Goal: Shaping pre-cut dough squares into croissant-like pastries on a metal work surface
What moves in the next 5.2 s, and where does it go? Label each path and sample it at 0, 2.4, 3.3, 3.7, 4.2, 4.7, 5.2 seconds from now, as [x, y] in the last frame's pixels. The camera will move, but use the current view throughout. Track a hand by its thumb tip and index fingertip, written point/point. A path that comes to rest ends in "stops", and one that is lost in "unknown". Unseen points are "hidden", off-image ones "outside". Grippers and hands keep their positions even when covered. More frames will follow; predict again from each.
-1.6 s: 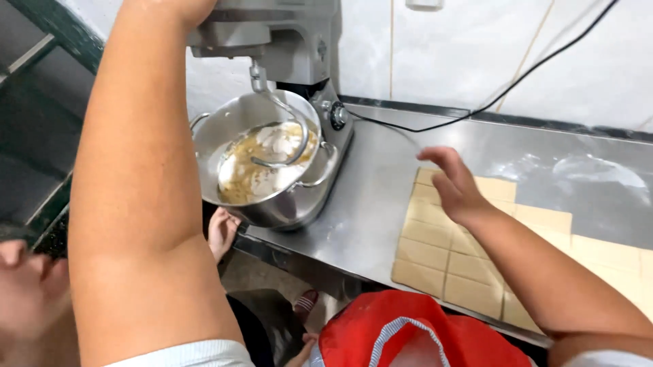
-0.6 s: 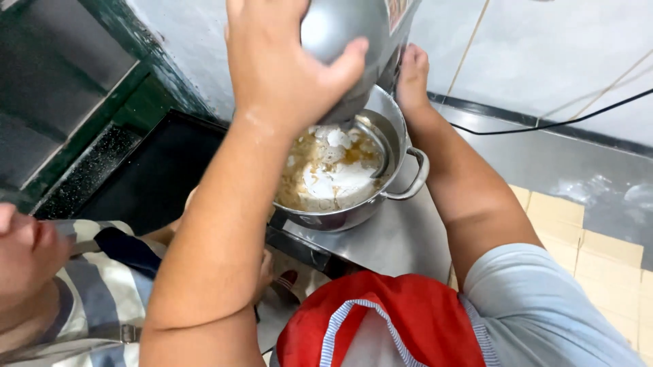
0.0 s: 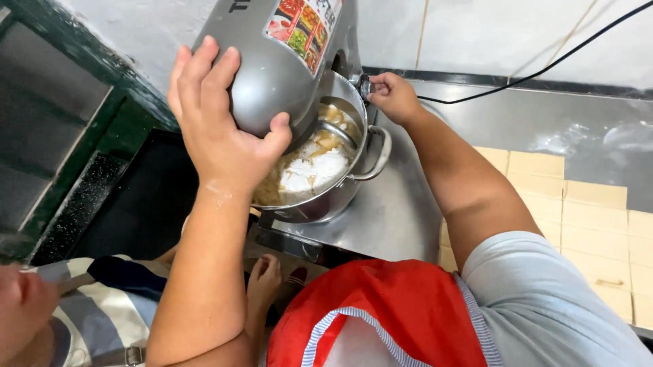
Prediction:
left hand: [278, 113]/[235, 59] [481, 187]/[465, 153] outside outside outside outside outside
right hand: [369, 95]/[370, 83] outside outside outside outside outside outside

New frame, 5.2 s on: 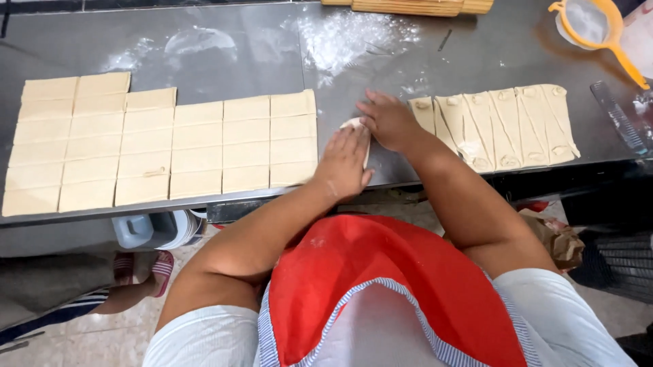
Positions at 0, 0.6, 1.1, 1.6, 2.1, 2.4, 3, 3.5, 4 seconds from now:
croissant dough piece: [357, 127] [357, 99] [360, 125] [360, 128] [364, 119] [363, 127] [362, 138] [379, 157] [380, 165]
left hand: [375, 172]/[367, 131] [362, 190]/[374, 154] [365, 188]/[377, 156] [362, 181]/[377, 156] [365, 185]/[373, 165] [365, 185]/[370, 167] [366, 186]/[369, 173] [359, 172]/[373, 152] [379, 175]/[374, 141]
right hand: [362, 119]/[358, 105] [355, 98]/[359, 87] [363, 129]/[355, 115] [368, 128]/[367, 123] [370, 130]/[371, 113] [368, 133]/[368, 105] [378, 151]/[367, 141] [390, 191]/[385, 188] [448, 223]/[444, 220]

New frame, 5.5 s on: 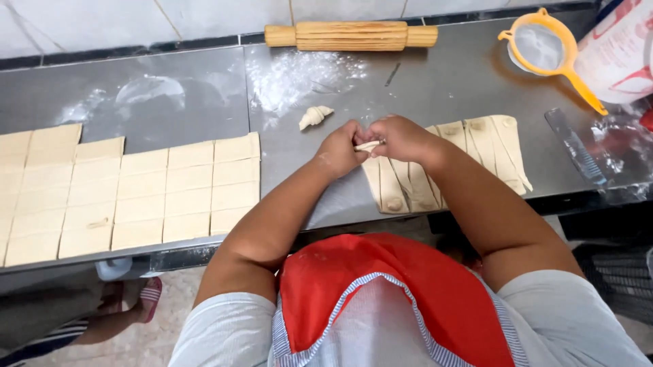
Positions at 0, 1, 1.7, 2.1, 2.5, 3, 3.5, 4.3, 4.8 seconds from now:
croissant dough piece: [369, 151] [323, 178] [324, 179] [325, 178] [323, 177] [321, 177] [324, 176] [322, 177] [323, 194]
left hand: [368, 156]/[362, 142] [319, 152]/[319, 150] [315, 159]/[314, 156] [308, 160]/[311, 153] [300, 167]/[305, 163] [307, 162]/[307, 146] [332, 191]/[315, 147] [327, 185]/[312, 149] [332, 224]/[318, 176]
right hand: [373, 155]/[369, 140] [324, 164]/[325, 149] [327, 157]/[327, 153] [335, 162]/[331, 154] [344, 166]/[332, 161] [335, 162]/[331, 137] [325, 193]/[326, 150] [317, 193]/[325, 151] [325, 222]/[326, 177]

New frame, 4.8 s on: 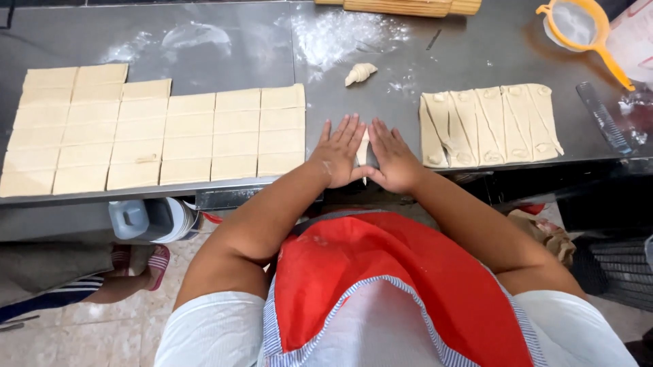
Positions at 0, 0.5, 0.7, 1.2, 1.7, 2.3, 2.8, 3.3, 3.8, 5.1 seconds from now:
croissant dough piece: [363, 148] [357, 141] [356, 142] [356, 134] [354, 126] [353, 124] [369, 155] [373, 170] [394, 118] hidden
croissant dough piece: [433, 146] [433, 146] [433, 146] [433, 146] [433, 146] [433, 146] [433, 146] [433, 146] [433, 146] [470, 100]
left hand: [378, 169]/[363, 125] [357, 187]/[367, 162] [351, 178]/[364, 162] [353, 177]/[362, 170] [355, 181]/[361, 174] [354, 181]/[363, 175] [357, 176]/[357, 146] [372, 180]/[378, 153] [394, 125]/[403, 105] [432, 106]/[446, 105]
right hand: [366, 172]/[370, 128] [361, 146]/[362, 137] [360, 147]/[359, 135] [360, 137]/[358, 121] [357, 135]/[355, 119] [356, 130]/[357, 113] [372, 194]/[361, 175] [419, 206]/[415, 200] [458, 216]/[455, 209] [451, 112]/[457, 75]

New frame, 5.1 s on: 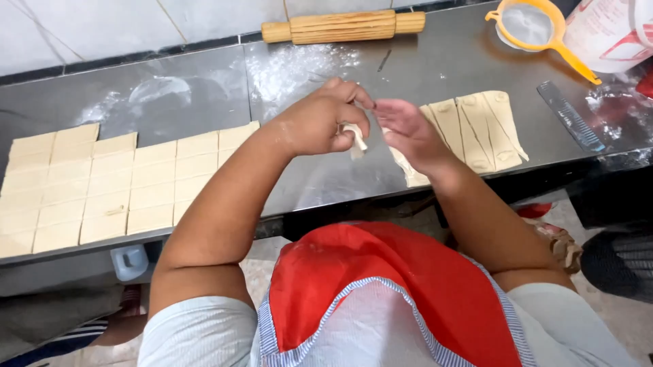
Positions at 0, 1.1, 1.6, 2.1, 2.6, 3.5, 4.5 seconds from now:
croissant dough piece: [356, 138] [289, 169] [293, 165] [292, 165] [294, 164] [260, 206] [255, 182]
left hand: [353, 137]/[364, 135] [326, 147]/[325, 142] [320, 150]/[320, 143] [320, 147]/[321, 140] [306, 150]/[315, 144] [332, 137]/[322, 111] [320, 214]/[318, 194]
right hand: [382, 138]/[380, 102] [326, 151]/[327, 141] [321, 151]/[324, 140] [327, 156]/[328, 143] [331, 146]/[331, 144] [285, 162]/[292, 161] [319, 158]/[318, 151]

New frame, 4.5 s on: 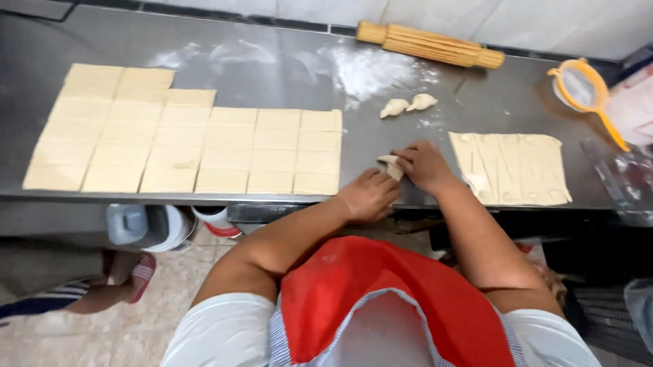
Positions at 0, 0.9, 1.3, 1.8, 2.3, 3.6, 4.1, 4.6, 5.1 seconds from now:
croissant dough piece: [392, 166] [398, 159] [405, 131] [398, 154] [397, 150] [405, 172] [402, 183] [460, 101] [459, 100]
left hand: [390, 211]/[397, 192] [396, 198]/[394, 197] [397, 201]/[391, 197] [393, 199]/[386, 197] [393, 199]/[388, 195] [403, 173]/[407, 162] [397, 193]/[406, 178] [455, 104]/[450, 96] [464, 140]/[454, 132]
right hand: [396, 159]/[393, 152] [400, 159]/[402, 136] [400, 136]/[407, 123] [398, 162]/[396, 146] [400, 155]/[404, 130] [400, 216]/[397, 190] [474, 233]/[476, 219] [530, 240]/[526, 230] [544, 209]/[543, 206]

